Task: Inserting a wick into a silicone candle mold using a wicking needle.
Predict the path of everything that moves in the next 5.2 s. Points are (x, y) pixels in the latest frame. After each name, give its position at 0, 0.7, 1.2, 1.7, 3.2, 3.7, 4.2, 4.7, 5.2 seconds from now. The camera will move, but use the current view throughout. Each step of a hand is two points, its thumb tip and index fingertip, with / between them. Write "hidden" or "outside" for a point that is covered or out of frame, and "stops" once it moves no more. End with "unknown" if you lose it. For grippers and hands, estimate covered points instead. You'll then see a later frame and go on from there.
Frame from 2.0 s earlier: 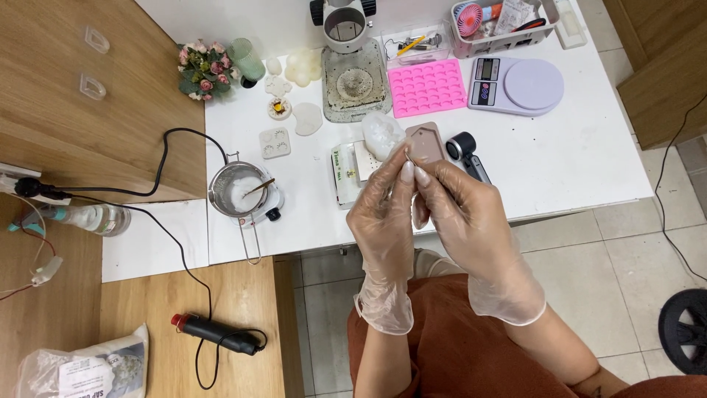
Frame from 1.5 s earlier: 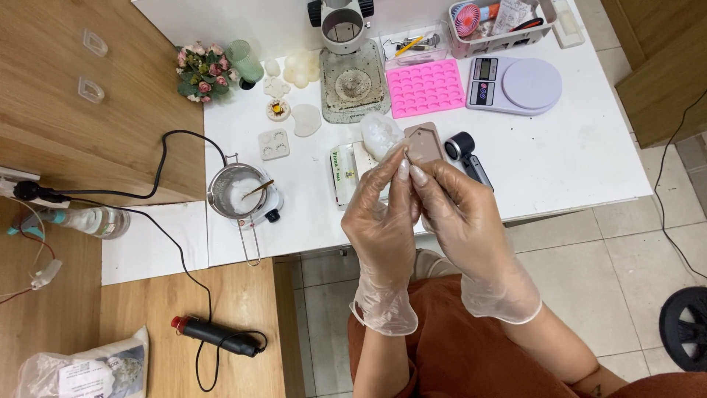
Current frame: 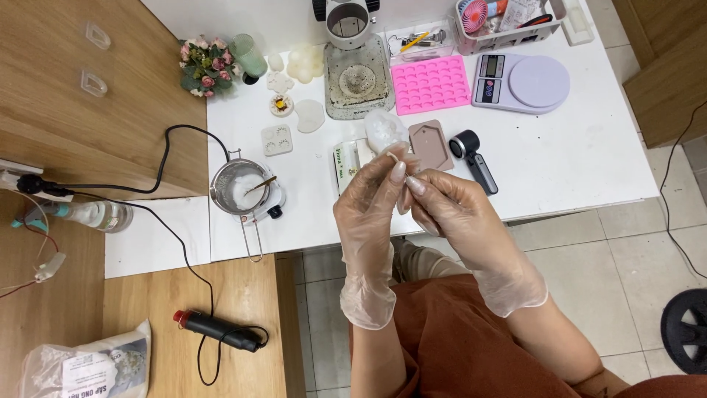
translucent white silicone candle mold: (386, 132) (386, 132) (406, 123) (388, 88) hidden hidden hidden hidden hidden
wooden-handled wicking needle: (409, 180) (448, 167) (451, 173) (460, 167) (523, 207) (523, 219) (595, 263) (585, 249) (617, 242)
white candle wick string: (395, 160) (433, 148) (433, 156) (419, 152) (469, 192) hidden hidden hidden hidden
left hand: (398, 173)/(397, 153) (404, 183)/(349, 136) (420, 178)/(373, 122) (441, 181)/(348, 120) (386, 140)/(400, 153) (404, 152)/(419, 165) (453, 188)/(454, 181) (465, 180)/(476, 185) (503, 180)/(498, 203)
right hand: (415, 183)/(406, 207) (448, 167)/(437, 186) (448, 171)/(446, 175) (444, 173)/(452, 165) (540, 235)/(554, 197) (537, 257)/(564, 210) (607, 297)/(633, 261) (584, 287)/(615, 253) (619, 268)/(642, 233)

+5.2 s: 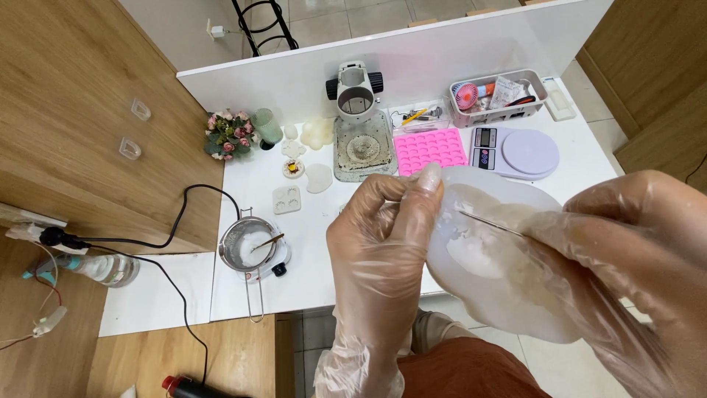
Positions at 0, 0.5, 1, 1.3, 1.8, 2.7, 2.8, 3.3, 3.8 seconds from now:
translucent white silicone candle mold: (497, 252) (510, 258) (460, 222) (464, 224) (467, 230) stops
wooden-handled wicking needle: (524, 237) (541, 257) (482, 206) (486, 209) (485, 209) (491, 211) (493, 208) (490, 214) (497, 215)
left hand: (428, 182)/(432, 201) (444, 179)/(445, 190) (410, 165)/(416, 174) (416, 164)/(422, 175) (419, 166)/(422, 181) (427, 171)/(427, 181) stops
right hand: (528, 255)/(538, 229) (529, 260)/(538, 232) (498, 235)/(505, 202) (496, 230)/(511, 204) (492, 232)/(508, 197) (496, 235)/(504, 202) (499, 235)/(509, 201) (497, 239)/(505, 207) (507, 238)/(509, 206)

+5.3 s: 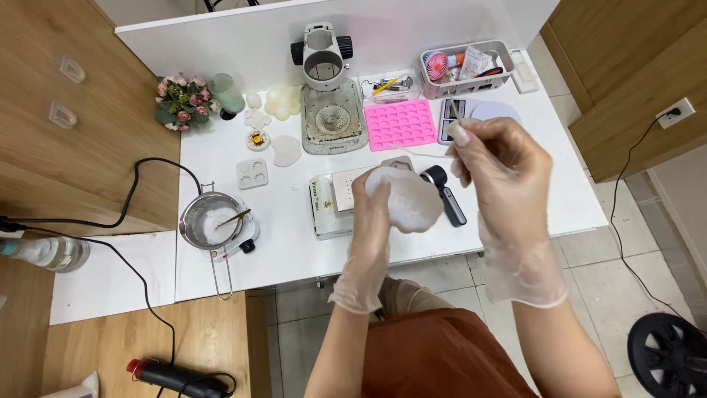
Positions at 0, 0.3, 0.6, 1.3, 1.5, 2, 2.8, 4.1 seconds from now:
translucent white silicone candle mold: (409, 199) (394, 191) (389, 203) (396, 180) stops
wooden-handled wicking needle: (460, 138) (440, 172) (440, 191) (436, 220) (435, 224) (435, 229) (424, 230) (425, 214)
white candle wick string: (425, 154) (408, 161) (411, 180) (416, 211) (416, 220) (412, 219) (404, 224) (412, 209)
left hand: (384, 176)/(377, 168) (381, 173)/(372, 165) (381, 184)/(375, 172) (406, 206)/(408, 200) (403, 211)/(407, 207) (399, 211)/(401, 203) (383, 207)/(396, 207) (407, 216)/(401, 205)
right hand: (460, 132)/(459, 135) (438, 151)/(432, 155) (438, 172)/(434, 176) (434, 206)/(431, 211) (432, 210)/(427, 212) (432, 210)/(428, 213) (425, 233)/(426, 239) (429, 221)/(430, 223)

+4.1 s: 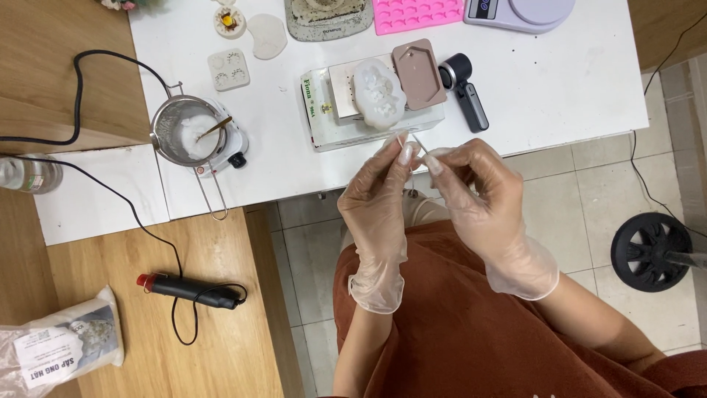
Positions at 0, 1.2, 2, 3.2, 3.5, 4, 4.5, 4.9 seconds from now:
translucent white silicone candle mold: (378, 94) (378, 94) (401, 76) (395, 87) (402, 106) (452, 148) (253, 291) outside
wooden-handled wicking needle: (429, 157) (423, 119) (410, 81) (422, 96) (432, 105) (514, 159) (310, 270) (187, 394)
white candle wick string: (411, 149) (410, 106) hidden hidden hidden hidden hidden hidden
left hand: (405, 159)/(397, 142) (350, 86)/(359, 75) (392, 53)/(387, 57) (378, 62)/(370, 70) (385, 87)/(380, 90) (433, 99)/(428, 84) (220, 236)/(232, 204) (138, 371)/(150, 342)
right hand: (433, 167)/(434, 168) (424, 125)/(427, 122) (417, 95)/(421, 94) (378, 126)/(424, 87) (388, 126)/(424, 88) (417, 177)/(497, 129) (245, 302)/(278, 256) outside/(150, 389)

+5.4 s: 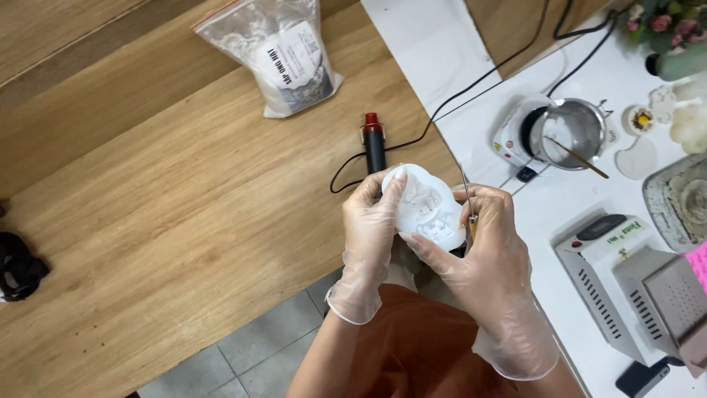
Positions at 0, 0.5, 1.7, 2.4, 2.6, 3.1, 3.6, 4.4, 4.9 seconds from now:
translucent white silicone candle mold: (426, 207) (396, 213) (409, 216) (409, 217) (408, 218) (407, 216) (401, 210) (433, 229) (521, 295)
wooden-handled wicking needle: (472, 216) (427, 195) (448, 240) (441, 232) (438, 230) (420, 216) (386, 192) hidden hidden
left hand: (398, 173)/(404, 174) (367, 182)/(376, 178) (384, 180)/(393, 183) (386, 180)/(396, 183) (386, 181)/(396, 183) (387, 179)/(397, 180) (382, 179)/(388, 174) (463, 257)/(404, 192) (549, 343)/(490, 253)
right hand: (407, 242)/(467, 203) (426, 208)/(420, 207) (356, 374)/(359, 369) (410, 265)/(412, 259) (412, 239)/(414, 234) unknown

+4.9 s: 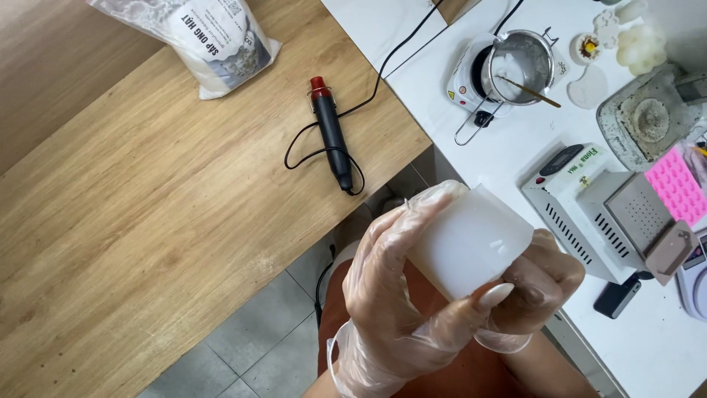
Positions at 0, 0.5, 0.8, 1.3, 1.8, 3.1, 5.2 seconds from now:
translucent white silicone candle mold: (473, 243) (503, 260) (512, 271) (522, 288) (531, 291) (450, 227) (505, 317)
white candle wick string: (407, 203) (440, 211) (444, 221) (452, 238) (459, 245) hidden (462, 237)
left hand: (506, 286)/(438, 206) (525, 309)/(460, 217) (530, 329)/(471, 230) (522, 349)/(468, 253) (514, 361)/(466, 269) (394, 186)/(440, 185) (556, 340)/(511, 281)
right hand: (472, 294)/(509, 263) (488, 316)/(535, 271) (495, 311)/(536, 276) (517, 320)/(529, 302) (525, 310)/(558, 300) (452, 251)/(493, 266) (565, 323)/(590, 319)

